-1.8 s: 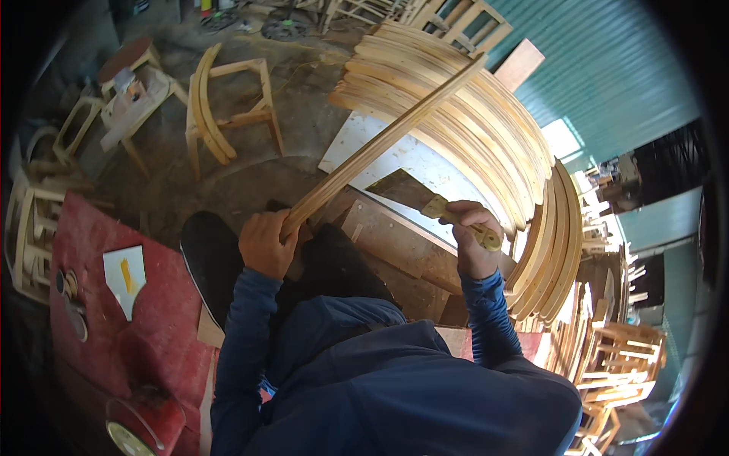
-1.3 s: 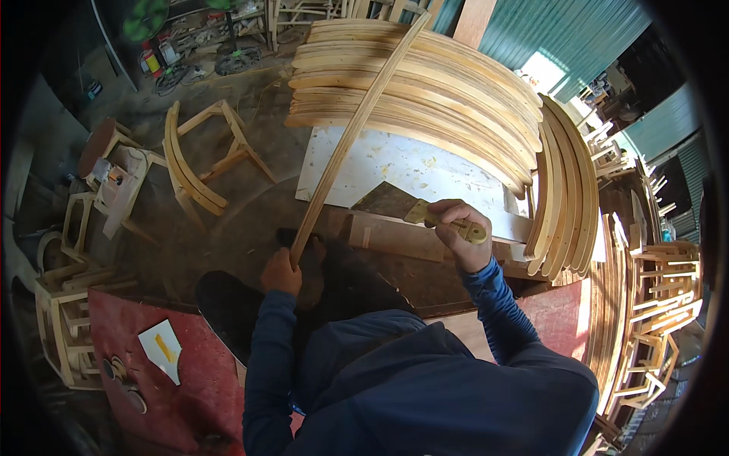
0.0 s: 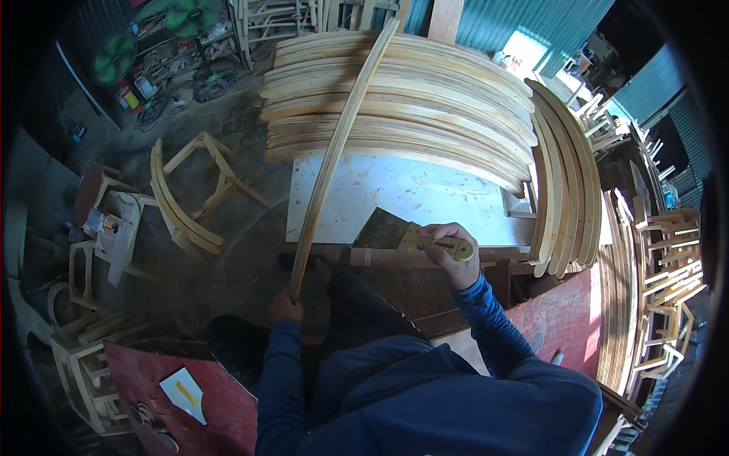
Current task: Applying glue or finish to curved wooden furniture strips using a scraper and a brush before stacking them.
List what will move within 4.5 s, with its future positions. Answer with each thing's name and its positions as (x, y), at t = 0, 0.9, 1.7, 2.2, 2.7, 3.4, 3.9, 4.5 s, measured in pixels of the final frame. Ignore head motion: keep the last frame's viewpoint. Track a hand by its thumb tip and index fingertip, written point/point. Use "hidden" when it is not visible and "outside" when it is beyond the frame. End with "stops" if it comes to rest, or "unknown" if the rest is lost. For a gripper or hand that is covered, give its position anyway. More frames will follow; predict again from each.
curved wooden strip: (336, 146) (263, 219) (260, 229) (255, 228) (255, 230) (257, 236) stops
yellow-handled metal scraper: (408, 237) (396, 230) (395, 230) (389, 208) (389, 163) (357, 145) (371, 143) (378, 142)
left hand: (296, 302)/(291, 297) (199, 386)/(190, 375) (209, 394)/(200, 385) (218, 400)/(208, 391) (219, 402)/(209, 393) stops
right hand: (430, 252)/(436, 238) (420, 242)/(423, 230) (420, 242)/(424, 230) (411, 224)/(415, 208) (416, 181)/(419, 174) (380, 161)/(388, 151) (396, 155)/(403, 143) (403, 153)/(407, 142)

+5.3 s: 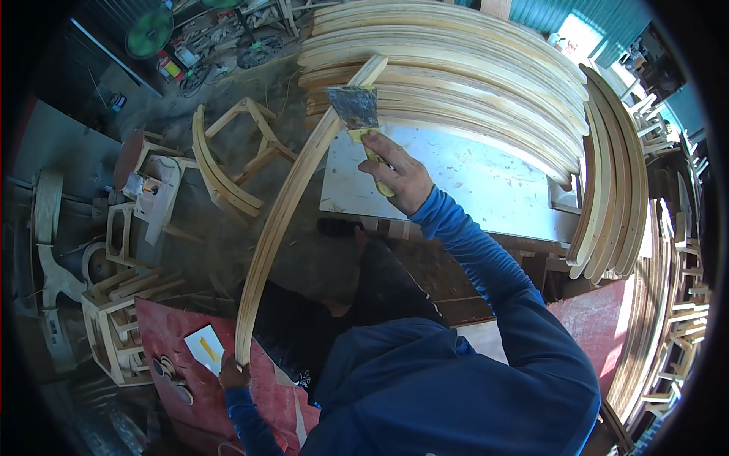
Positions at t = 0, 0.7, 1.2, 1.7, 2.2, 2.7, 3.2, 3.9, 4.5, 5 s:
curved wooden strip: (288, 201) (292, 201) (294, 199) (294, 200) (292, 201) (292, 205) (287, 204) (299, 208) (302, 213) (269, 251)
yellow-handled metal scraper: (363, 131) (402, 114) (391, 128) (384, 136) (400, 101) (389, 111) (392, 142) (410, 100) (392, 127) (376, 169)
left hand: (248, 364)/(236, 356) (244, 364)/(234, 355) (247, 364)/(236, 357) (247, 364)/(236, 357) (246, 364)/(236, 357) (246, 366)/(237, 357) (251, 368)/(240, 360) (245, 370)/(236, 361) (251, 374)/(241, 369) (279, 413)/(282, 402)
right hand: (381, 178)/(365, 166) (415, 151)/(404, 139) (414, 172)/(394, 158) (413, 171)/(390, 161) (414, 125)/(399, 117) (404, 130)/(394, 121) (408, 151)/(401, 136) (418, 101)/(414, 87) (411, 129)/(405, 115) (418, 151)/(407, 143)

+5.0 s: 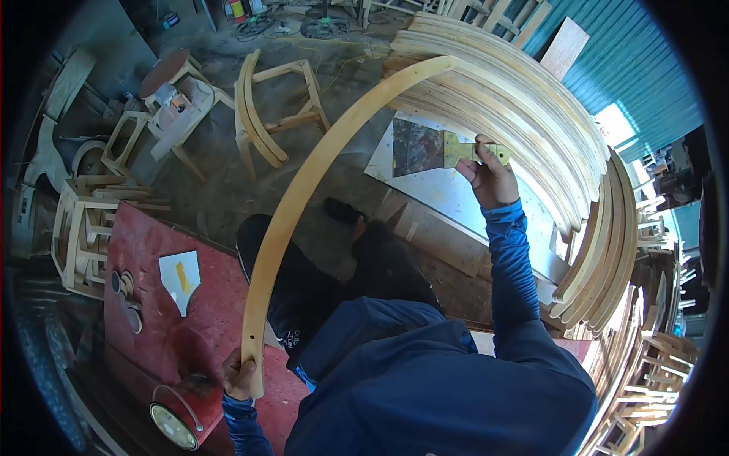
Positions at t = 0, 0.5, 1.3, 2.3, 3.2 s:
curved wooden strip: (300, 192) (215, 176) (262, 101) (267, 124) (259, 118)
yellow-handled metal scraper: (445, 149) (418, 168) (353, 148) (361, 154) (357, 144)
left hand: (250, 363)/(253, 353) (232, 317)/(236, 311) (288, 132)/(290, 137) (293, 157)/(285, 168) (303, 168)/(305, 169)
right hand: (486, 148)/(477, 139) (439, 139)/(434, 141) (371, 158)/(362, 147) (372, 159)/(366, 152) (374, 143)/(373, 139)

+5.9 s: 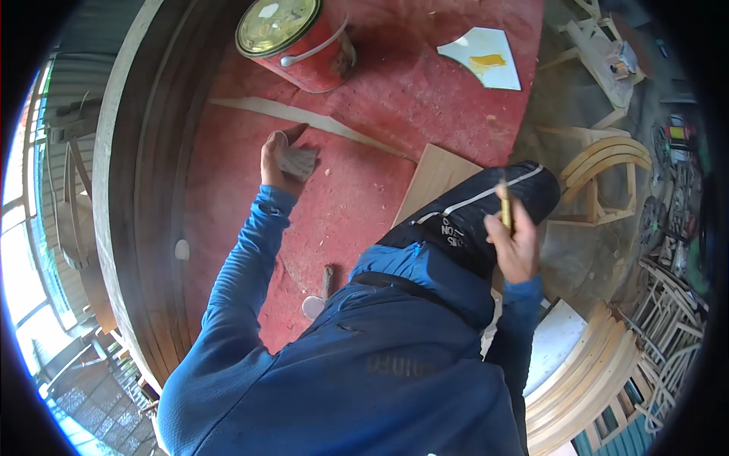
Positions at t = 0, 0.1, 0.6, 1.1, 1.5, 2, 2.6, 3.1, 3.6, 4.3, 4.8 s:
yellow-handled metal scraper: (503, 194) (479, 173) (449, 178) (428, 175) (434, 174) (433, 184) (429, 197) (470, 174) (466, 168) (458, 188) (430, 190)
curled piece of sandpaper: (296, 154) (324, 141) (377, 145) (376, 146) (383, 156) (400, 167) (379, 103) (404, 116) (401, 127) (388, 108) (410, 128)
left hand: (274, 137)/(296, 126) (296, 123)/(334, 114) (341, 124)/(386, 127) (347, 128)/(385, 133) (342, 133)/(387, 146) (387, 162)/(392, 175) (355, 92)/(371, 96) (375, 115)/(392, 117) (392, 135)/(402, 131) (383, 115)/(384, 111) (403, 139)/(406, 140)
right hand: (493, 216)/(500, 190) (472, 212)/(474, 185) (458, 208)/(448, 199) (443, 200)/(452, 175) (449, 199)/(457, 172) (444, 210)/(452, 184) (454, 216)/(452, 188) (486, 199)/(471, 194) (475, 192)/(464, 190) (473, 205)/(465, 200) (451, 209)/(447, 201)

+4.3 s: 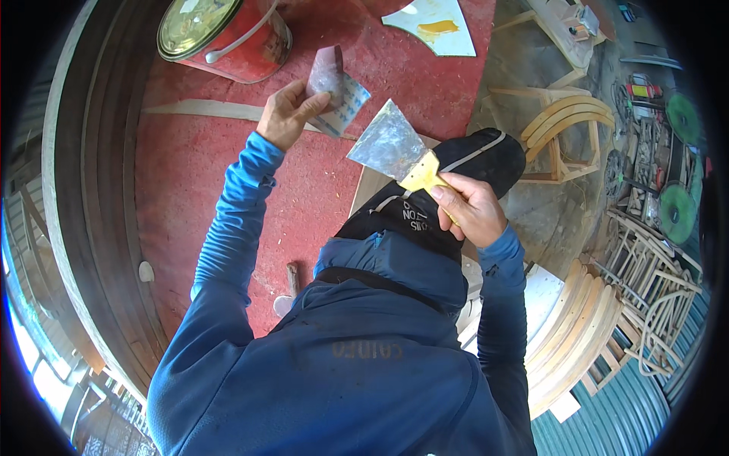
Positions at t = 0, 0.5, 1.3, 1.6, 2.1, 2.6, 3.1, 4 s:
yellow-handled metal scraper: (418, 170) (387, 177) (554, 293) (525, 302) (500, 374) (494, 373) (493, 370) (641, 277)
curled piece of sandpaper: (333, 91) (359, 112) hidden hidden hidden hidden hidden (204, 138)
curved wooden strip: hidden hidden hidden hidden (521, 355) (521, 355) (521, 348) (545, 98)
left hand: (328, 98)/(329, 93) (352, 122)/(355, 123) (206, 87)/(215, 85) (356, 104)/(358, 95) (421, 114)/(430, 97) (471, 156)/(487, 148) (482, 192)/(498, 184) (568, 94)/(562, 75)
right hand: (437, 188)/(427, 181) (413, 195)/(407, 185) (522, 283)/(525, 279) (519, 308)/(523, 312) (492, 376)/(496, 381) (487, 375)/(494, 382) (483, 376)/(495, 377) (633, 259)/(632, 234)

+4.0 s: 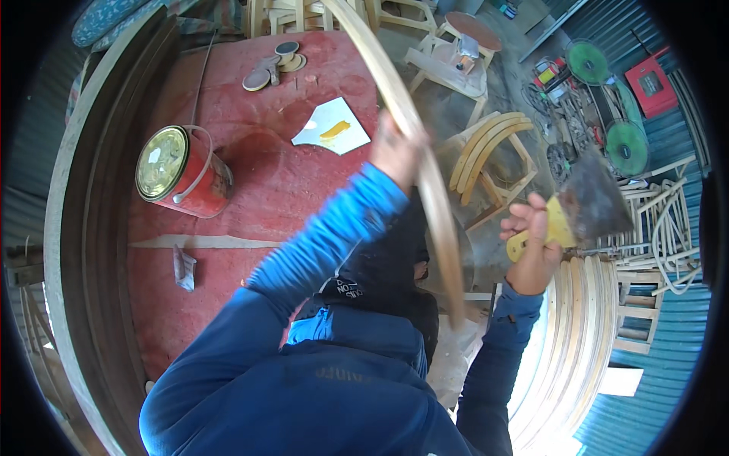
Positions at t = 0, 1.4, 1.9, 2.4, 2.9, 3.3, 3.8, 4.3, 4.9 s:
yellow-handled metal scraper: (564, 219) (425, 177) (411, 174) (425, 177) (419, 182) (411, 178) (411, 181) (397, 177) (329, 163)
curved wooden strip: (417, 146) (263, 190) (267, 191) (272, 194) (264, 196) (266, 197) (268, 201) (266, 201) (292, 169)
left hand: (418, 133)/(410, 122) (272, 199)/(273, 184) (275, 140)/(282, 156) (275, 174)/(278, 164) (264, 160)/(274, 172) (267, 162)/(278, 172) (269, 169)/(279, 176) (266, 173)/(275, 178) (291, 183)/(297, 157)
right hand: (542, 212)/(533, 195) (449, 198)/(450, 185) (451, 168)/(442, 163) (453, 175)/(441, 165) (450, 179)/(437, 170) (445, 178)/(433, 172) (444, 182)/(431, 175) (438, 171)/(423, 168) (308, 165)/(304, 151)

